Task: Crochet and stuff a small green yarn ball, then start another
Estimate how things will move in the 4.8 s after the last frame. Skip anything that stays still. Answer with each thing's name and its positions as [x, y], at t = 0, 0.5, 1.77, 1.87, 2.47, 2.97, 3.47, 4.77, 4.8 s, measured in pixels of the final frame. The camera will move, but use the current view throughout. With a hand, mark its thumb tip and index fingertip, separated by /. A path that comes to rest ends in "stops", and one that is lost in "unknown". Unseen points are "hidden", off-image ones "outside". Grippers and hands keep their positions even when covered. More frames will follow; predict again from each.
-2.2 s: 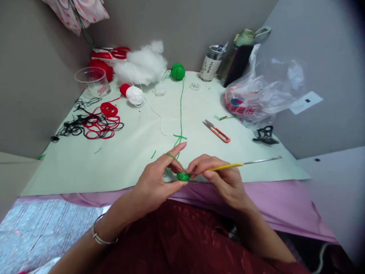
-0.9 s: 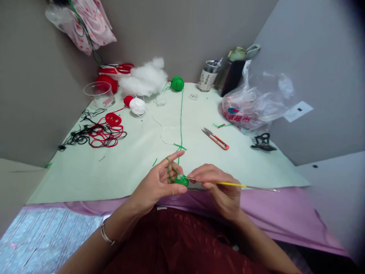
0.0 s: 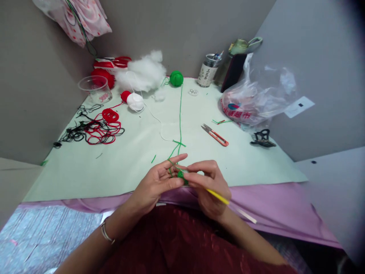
small green crocheted ball: [182, 177] [179, 177] [213, 171] [210, 173] [211, 171] [193, 170] [188, 167] [185, 171] [185, 171]
yellow-handled crochet hook: [217, 196] [224, 171] [226, 152] [226, 151] [234, 151] [233, 176] [224, 161] [235, 180] [234, 179]
left hand: [187, 180]/[187, 155] [180, 177]/[187, 156] unknown
right hand: [191, 180]/[183, 175] [202, 170]/[195, 171] [216, 155]/[210, 162] [213, 158]/[208, 164] [219, 156]/[211, 161] [199, 163]/[195, 160] [203, 160]/[198, 159] [203, 171]/[196, 168] [204, 171]/[197, 168]

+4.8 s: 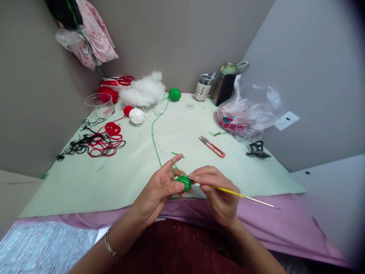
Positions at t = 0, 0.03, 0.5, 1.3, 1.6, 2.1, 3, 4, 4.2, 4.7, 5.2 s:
small green crocheted ball: [184, 183] [183, 183] [182, 182] [183, 181] [182, 184] [181, 185] [184, 184] [181, 183] [182, 186] [177, 191] [174, 189]
yellow-handled crochet hook: [229, 192] [229, 191] [223, 173] [227, 182] [223, 171] [223, 173] hidden [225, 190] [223, 184] [221, 183] [222, 180]
left hand: [187, 183]/[182, 155] [188, 183]/[181, 154] [185, 179]/[184, 156] [186, 183]/[180, 154] [185, 185]/[186, 161] [188, 191]/[184, 170] [189, 188]/[184, 161] [187, 189]/[178, 151] [186, 191]/[178, 151] [180, 192]/[180, 154] [177, 190]/[178, 157]
right hand: [200, 184]/[193, 181] [201, 183]/[194, 180] [208, 174]/[199, 175] [205, 178]/[198, 177] [209, 173]/[202, 176] [205, 176]/[198, 179] unknown

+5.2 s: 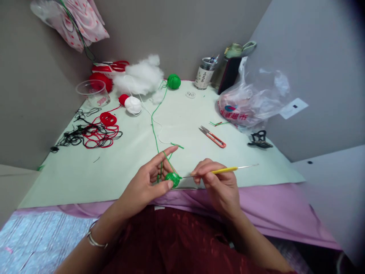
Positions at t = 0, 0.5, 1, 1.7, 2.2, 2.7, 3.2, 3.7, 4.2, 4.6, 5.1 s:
small green crocheted ball: [172, 180] [173, 184] [170, 182] [180, 178] [177, 176] [178, 177] [177, 178] [176, 175] [176, 175] [179, 179] [180, 182]
yellow-handled crochet hook: [222, 170] [220, 168] [216, 166] [218, 179] [216, 186] [212, 165] [219, 166] [223, 168] [222, 168] [219, 174] [220, 184]
left hand: [175, 181]/[177, 147] [175, 169]/[190, 162] [174, 165]/[187, 162] [186, 184]/[179, 149] [188, 179]/[178, 146] [187, 183]/[175, 148] [182, 177]/[178, 157] [178, 169]/[177, 169] [178, 169]/[178, 169] [180, 175]/[180, 159] [186, 189]/[176, 147]
right hand: [205, 172]/[198, 174] [204, 173]/[197, 174] [205, 169]/[199, 171] [191, 179]/[185, 174] [189, 180]/[180, 179] [195, 168]/[190, 168] [198, 166]/[192, 166] [202, 169]/[196, 168] [200, 169]/[193, 169] [195, 173]/[188, 172] [189, 178]/[183, 176]

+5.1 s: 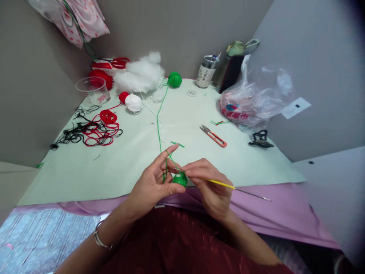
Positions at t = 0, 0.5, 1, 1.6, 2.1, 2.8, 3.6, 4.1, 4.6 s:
small green crocheted ball: [180, 180] [180, 179] [176, 172] [176, 177] [175, 181] [181, 178] [177, 177] [181, 179] [182, 180]
yellow-handled crochet hook: [221, 183] [219, 163] [210, 209] [229, 186] [221, 166] [220, 164] [208, 219] [212, 224] [207, 226]
left hand: [187, 188]/[177, 145] [189, 186]/[180, 149] [181, 172]/[174, 149] [184, 182]/[179, 149] [178, 170]/[188, 159] [188, 184]/[183, 155] [181, 179]/[181, 159] [188, 182]/[187, 159] [186, 180]/[187, 157]
right hand: [190, 177]/[184, 175] [201, 169]/[194, 172] [185, 184]/[174, 179] [196, 180]/[189, 177] [206, 170]/[199, 171] [200, 169]/[195, 170] [186, 186]/[178, 184] [192, 191]/[182, 187] [188, 191]/[179, 193]

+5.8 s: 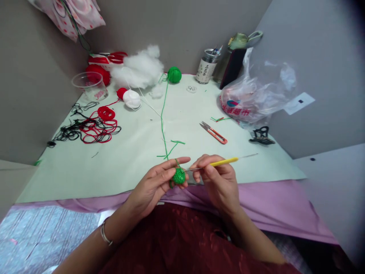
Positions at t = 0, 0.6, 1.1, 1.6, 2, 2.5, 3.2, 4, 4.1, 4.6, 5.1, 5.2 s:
yellow-handled crochet hook: [222, 162] [223, 164] [220, 161] [225, 168] [220, 173] [227, 161] [228, 167] [229, 167] [228, 167] [228, 166] [231, 169] [230, 169]
left hand: [178, 167]/[188, 159] [178, 164]/[193, 165] [175, 163]/[192, 167] [187, 180]/[187, 157] [187, 181]/[183, 154] [178, 168]/[184, 163] [176, 165]/[182, 166] [176, 164]/[183, 166] [175, 164]/[182, 167] [180, 170]/[185, 166] [178, 166]/[182, 165] [178, 166]/[182, 164]
right hand: [205, 166]/[199, 167] [205, 168]/[198, 170] [205, 165]/[200, 167] [200, 170]/[195, 169] [192, 173]/[189, 170] [202, 161]/[199, 160] [202, 166]/[198, 165] stops

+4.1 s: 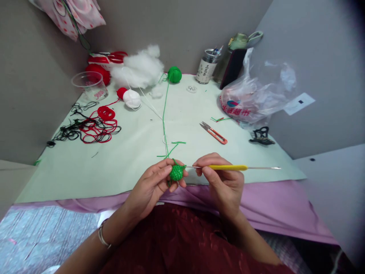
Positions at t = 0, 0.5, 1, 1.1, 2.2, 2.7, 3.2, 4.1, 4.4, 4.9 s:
yellow-handled crochet hook: [229, 167] [228, 167] [231, 170] [230, 169] [231, 169] [234, 172] [230, 174] [228, 193] [232, 179] [231, 181]
right hand: [203, 167]/[198, 166] [203, 166]/[199, 165] [204, 167]/[200, 165] [201, 168]/[198, 166] [202, 168]/[198, 166] [205, 167]/[202, 165] [201, 170]/[197, 169] [196, 174]/[190, 169] [201, 170]/[196, 167] [199, 171]/[194, 169]

